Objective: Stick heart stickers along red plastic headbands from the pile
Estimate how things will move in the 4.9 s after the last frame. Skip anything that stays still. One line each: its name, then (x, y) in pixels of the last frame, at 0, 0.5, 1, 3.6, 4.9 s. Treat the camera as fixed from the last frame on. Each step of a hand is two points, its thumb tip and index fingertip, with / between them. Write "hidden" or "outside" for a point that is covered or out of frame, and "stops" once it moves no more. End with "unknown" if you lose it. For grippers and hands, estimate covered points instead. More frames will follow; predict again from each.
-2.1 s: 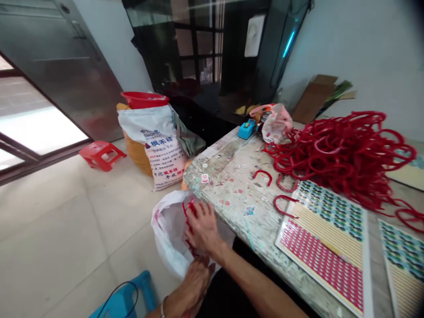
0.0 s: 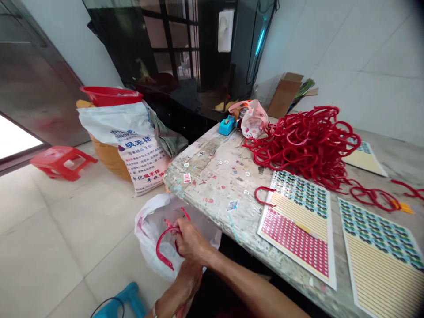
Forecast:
white plastic bag: hidden (174, 236) (175, 236) (174, 227) (180, 227)
red plastic headband: (261, 193) (263, 190) (234, 194) (259, 161) (249, 194)
right hand: (184, 232)/(178, 229) (257, 198)/(256, 197) (243, 204)/(240, 202) (263, 164)/(262, 165) (307, 241)/(299, 231)

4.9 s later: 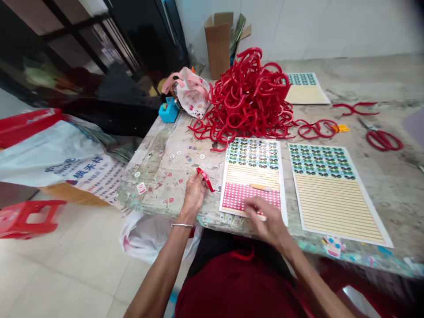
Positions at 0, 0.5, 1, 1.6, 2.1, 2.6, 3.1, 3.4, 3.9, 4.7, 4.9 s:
red plastic headband: (205, 179) (206, 188) (202, 184) (217, 162) stops
red plastic headband: (220, 147) (220, 147) (220, 147) (229, 174) (213, 170) (225, 169) stops
yellow utility knife: (263, 187) (263, 187) hidden hidden (260, 187) hidden hidden hidden hidden (231, 182) (233, 181)
left hand: (207, 172)/(205, 174) (206, 183)/(208, 186) (191, 192)/(197, 194) (220, 191)/(228, 193) (210, 185)/(212, 185) (222, 181)/(225, 183) stops
right hand: (246, 211)/(240, 204) (232, 260)/(230, 241) (207, 172)/(212, 151) (226, 173)/(229, 180) (265, 185)/(264, 180) (254, 184)/(252, 188) (233, 180)/(233, 181) stops

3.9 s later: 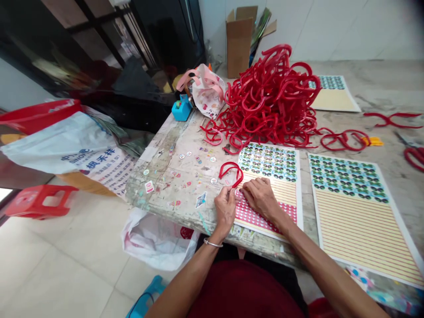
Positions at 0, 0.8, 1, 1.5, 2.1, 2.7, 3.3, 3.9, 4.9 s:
red plastic headband: (237, 174) (237, 174) (237, 174) (237, 174) (244, 163) (232, 156) (221, 167) (215, 174) (219, 177)
yellow utility knife: hidden (243, 190) (245, 190) (251, 187) (264, 181) hidden hidden (273, 205) (273, 205)
heart sticker strip: hidden hidden hidden (312, 190) (250, 193) (245, 182) (249, 145) (209, 174) (221, 167)
left hand: (234, 190)/(236, 191) (233, 190)/(236, 191) (234, 191)/(236, 191) (234, 191)/(237, 191) (239, 184)/(244, 189) (227, 176)/(233, 179) (210, 189)/(215, 189) (204, 195)/(209, 194) (211, 193)/(215, 192)
right hand: (245, 190)/(244, 192) (244, 190)/(245, 193) (243, 191)/(245, 191) (337, 164)/(319, 167) (255, 188)/(260, 187) (260, 195)/(254, 193) (231, 175)/(232, 179) (202, 183)/(200, 176) (210, 182)/(210, 177)

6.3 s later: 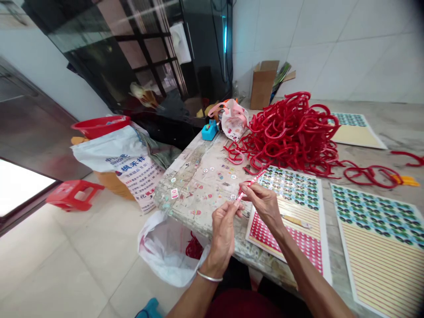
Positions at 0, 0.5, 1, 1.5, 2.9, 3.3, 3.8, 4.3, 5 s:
red plastic headband: (240, 195) (241, 197) (245, 200) (248, 203) (255, 207) (255, 209) (255, 209) (244, 200) (197, 201)
heart sticker strip: (255, 179) (255, 178) (260, 179) (259, 185) (258, 194) (255, 207) (255, 209) (247, 200) (197, 201)
left hand: (238, 202)/(244, 208) (239, 206)/(244, 211) (249, 206)/(249, 207) (254, 208)/(258, 214) (262, 209)/(267, 222) (264, 211)/(270, 221) (261, 215)/(265, 224) (251, 213)/(257, 212) (226, 191)/(227, 187)
right hand: (244, 189)/(239, 189) (247, 187)/(243, 187) (249, 197)/(245, 201) (250, 199)/(245, 197) (255, 200)/(251, 200) (258, 201)/(252, 199) (259, 198)/(255, 188) (264, 190)/(256, 186) (258, 175)/(255, 175)

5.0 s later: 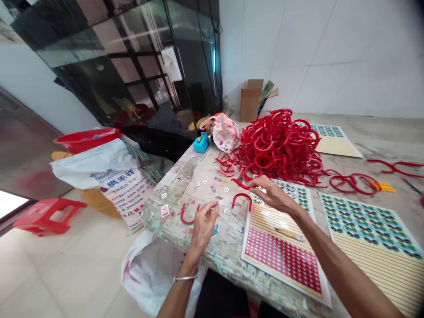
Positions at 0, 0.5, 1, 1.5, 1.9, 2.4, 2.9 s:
red plastic headband: (240, 184) (263, 221) (251, 211) (251, 211) (252, 210) (253, 212) (252, 207)
yellow utility knife: (289, 234) (289, 234) (285, 234) hidden hidden hidden (268, 223)
heart sticker strip: hidden hidden hidden hidden (254, 229) (329, 233) (255, 227)
left hand: (219, 208)/(220, 203) (255, 228)/(253, 240) (249, 224)/(248, 226) (251, 224)/(250, 226) (252, 225)/(251, 226) (252, 227)/(252, 226) (252, 223)/(252, 226)
right hand: (250, 190)/(247, 190) (278, 221)/(268, 224) (286, 232)/(286, 235) (260, 226)/(259, 229) (258, 227)/(259, 229) (346, 197)/(346, 200) (260, 227)/(261, 225)

